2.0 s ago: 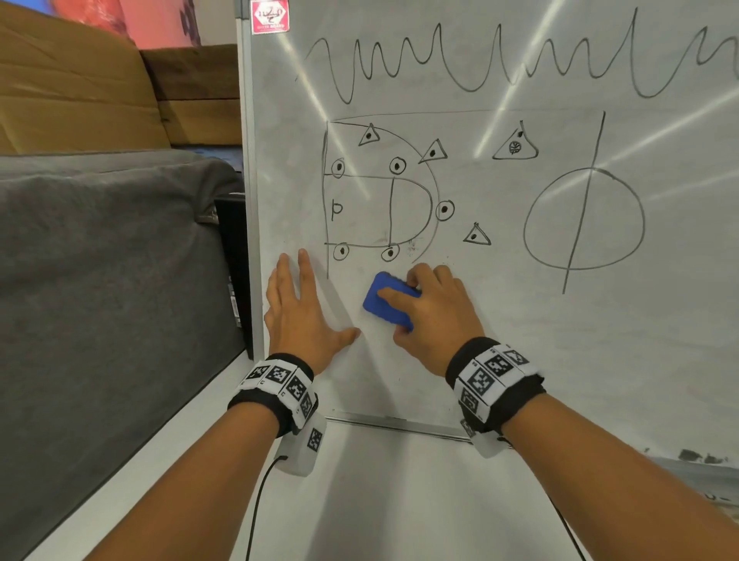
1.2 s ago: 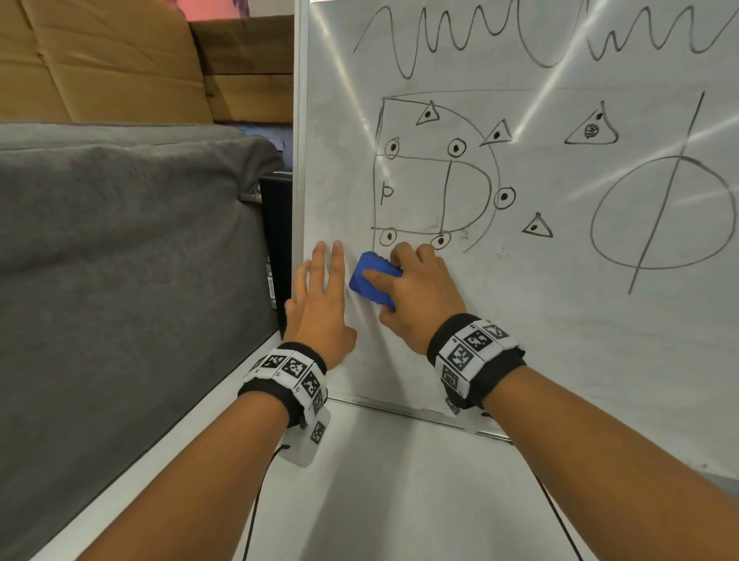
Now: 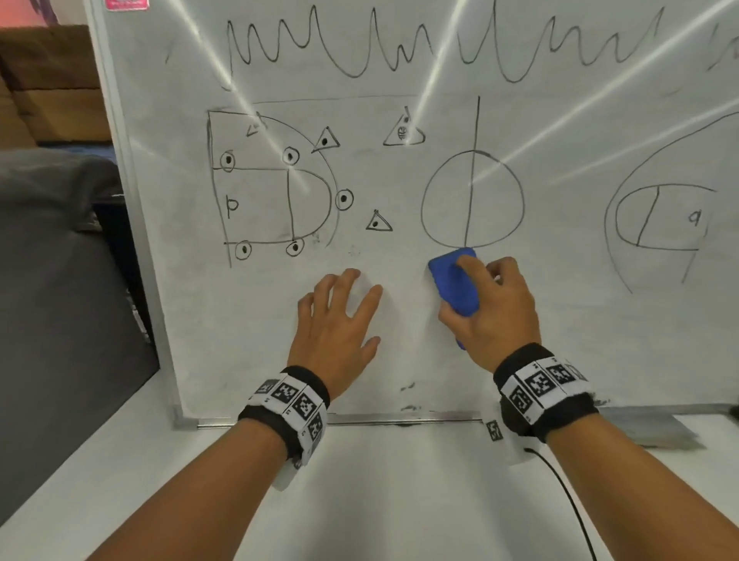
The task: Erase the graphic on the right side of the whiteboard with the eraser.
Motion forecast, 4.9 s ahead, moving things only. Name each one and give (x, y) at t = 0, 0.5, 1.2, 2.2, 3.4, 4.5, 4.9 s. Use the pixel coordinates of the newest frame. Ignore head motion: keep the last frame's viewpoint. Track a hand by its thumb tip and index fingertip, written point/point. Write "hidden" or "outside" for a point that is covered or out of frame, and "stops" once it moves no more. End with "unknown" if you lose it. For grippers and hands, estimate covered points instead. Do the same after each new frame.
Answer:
blue whiteboard eraser: (460, 291) (479, 308) (540, 306) (614, 305) (694, 306) (650, 295) (647, 279)
left hand: (373, 342)/(370, 292) (419, 331)/(418, 280) (460, 331)/(468, 279) (531, 320)/(551, 260) (563, 325)/(579, 268) (558, 316)/(562, 271) (543, 319)/(550, 274)
right hand: (443, 308)/(456, 267) (460, 314)/(477, 273) (520, 313)/(539, 274) (598, 311)/(622, 275) (679, 298)/(720, 272) (632, 288)/(662, 257) (627, 275)/(656, 242)

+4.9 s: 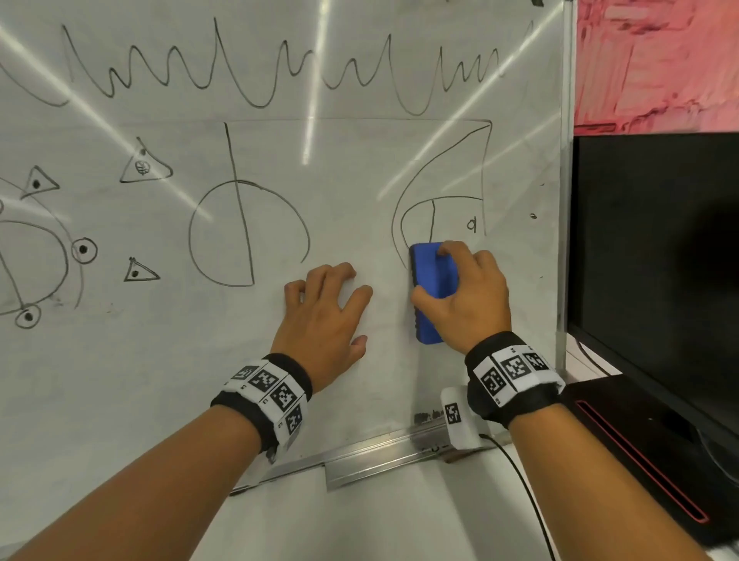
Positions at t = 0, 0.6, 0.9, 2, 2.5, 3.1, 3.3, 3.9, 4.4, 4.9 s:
blue whiteboard eraser: (435, 291) (421, 290) (435, 280) (430, 292) (459, 275) (485, 276) (472, 267) (473, 243) (435, 240) (412, 254)
left hand: (357, 345)/(356, 298) (356, 342)/(350, 278) (362, 334)/(353, 245) (365, 308)/(360, 216) (377, 296)/(367, 201) (387, 291)/(370, 196) (387, 291)/(373, 196) (386, 292)/(375, 199) (379, 294)/(366, 201) (362, 295)/(345, 204)
right hand: (418, 290)/(438, 254) (405, 291)/(422, 252) (419, 282)/(435, 244) (412, 294)/(427, 253) (441, 271)/(464, 235) (469, 271)/(489, 236) (459, 263)/(478, 229) (459, 240)/(476, 203) (419, 235)/(438, 199) (396, 253)/(412, 213)

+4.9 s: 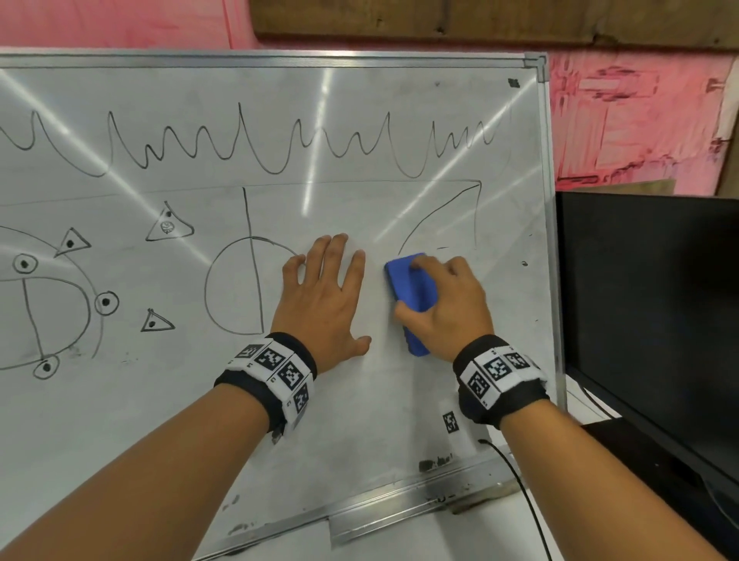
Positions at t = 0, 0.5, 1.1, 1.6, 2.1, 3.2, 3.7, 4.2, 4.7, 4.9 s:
blue whiteboard eraser: (415, 302) (428, 308) (474, 299) (485, 262) (482, 224) (417, 289) (464, 236) (476, 226) (486, 360) (485, 342)
left hand: (367, 341)/(352, 256) (385, 331)/(371, 244) (389, 321)/(380, 233) (397, 307)/(386, 224) (397, 300)/(384, 216) (358, 338)/(344, 251) (396, 313)/(387, 225) (396, 315)/(385, 233) (398, 342)/(389, 263) (398, 342)/(390, 263)
right hand: (399, 301)/(414, 263) (418, 310)/(427, 271) (461, 294)/(478, 262) (471, 251)/(489, 221) (469, 210)/(487, 182) (404, 290)/(413, 251) (451, 229)/(470, 198) (465, 220)/(486, 188) (470, 359)/(485, 327) (469, 341)/(486, 312)

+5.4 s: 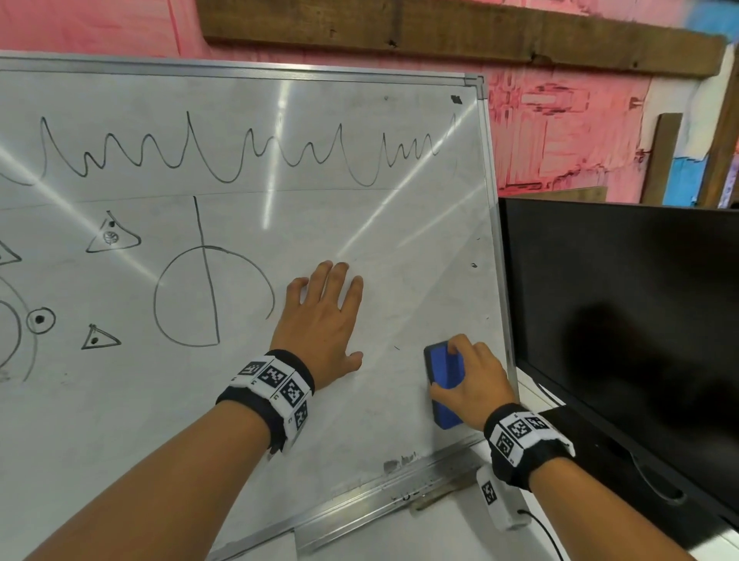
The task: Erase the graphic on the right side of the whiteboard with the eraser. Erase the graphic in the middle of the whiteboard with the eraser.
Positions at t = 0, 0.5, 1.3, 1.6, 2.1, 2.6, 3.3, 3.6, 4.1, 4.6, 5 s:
blue whiteboard eraser: (447, 383) (419, 257) (364, 228) (305, 256) (273, 314) (247, 313) (218, 400) (207, 382) (196, 371) (169, 374) (167, 359)
left hand: (360, 359)/(349, 282) (333, 339)/(333, 273) (232, 373)/(205, 373) (199, 409)/(177, 409) (197, 421)/(190, 409) (174, 432)/(171, 409) (144, 482)/(129, 421) (118, 507)/(97, 437) (38, 490)/outside outside outside
right hand: (430, 387)/(447, 356) (407, 252)/(424, 225) (346, 223)/(367, 191) (294, 260)/(306, 219) (255, 319)/(271, 278) (226, 318)/(244, 277) (197, 408)/(212, 358) (187, 386)/(202, 339) (174, 377)/(191, 329) (143, 382)/(163, 332) (144, 364)/(168, 319)

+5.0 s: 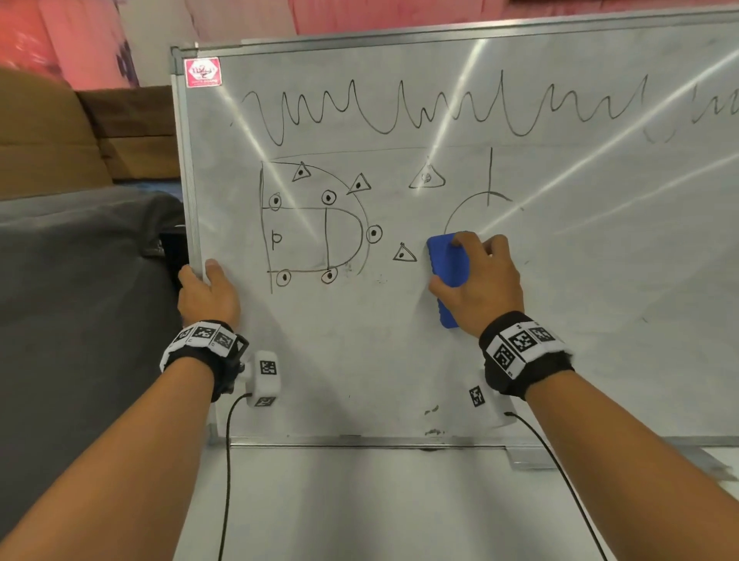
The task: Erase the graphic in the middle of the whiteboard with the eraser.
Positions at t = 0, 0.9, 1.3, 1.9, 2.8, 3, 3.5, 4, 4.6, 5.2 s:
blue whiteboard eraser: (451, 279) (452, 273) (464, 255) (512, 233) (502, 196) (486, 225) (491, 210) (508, 189) (483, 185) (532, 192)
left hand: (209, 261)/(195, 270) (245, 261)/(206, 279) stops
right hand: (436, 278)/(455, 247) (436, 273)/(455, 241) (449, 252)/(469, 218) (494, 228)/(522, 199) (485, 185)/(516, 158) (466, 216)/(491, 184) (472, 199)/(497, 166) (492, 176)/(521, 148) (461, 174)/(489, 142) (518, 182)/(545, 150)

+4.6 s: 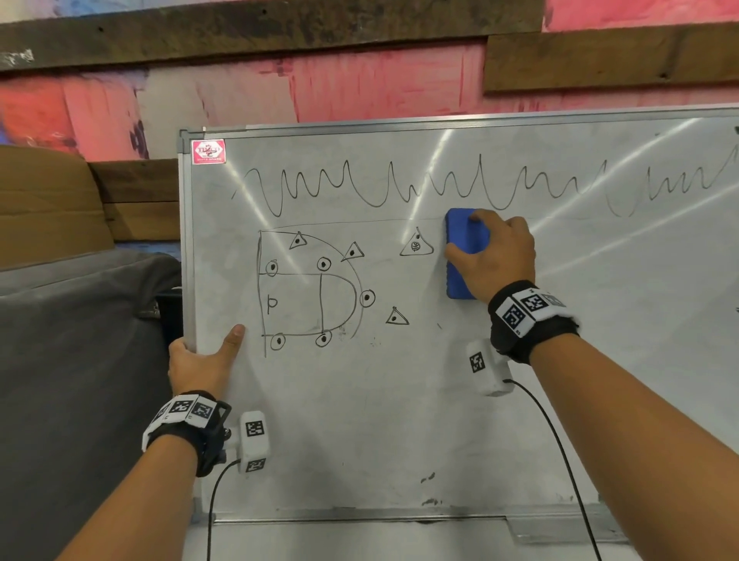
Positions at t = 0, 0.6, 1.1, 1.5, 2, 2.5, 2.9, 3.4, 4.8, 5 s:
blue whiteboard eraser: (468, 253) (513, 259) (560, 250) (563, 248) (477, 282) (463, 256) (434, 261) (424, 290) (406, 340) (395, 364)
right hand: (448, 244)/(472, 215) (500, 251)/(523, 222) (546, 240)/(580, 218) (553, 237)/(585, 223) (459, 284)/(479, 252) (447, 250)/(468, 224) (418, 260)/(437, 227) (406, 287)/(425, 255) (387, 340)/(404, 305) (377, 365)/(392, 327)

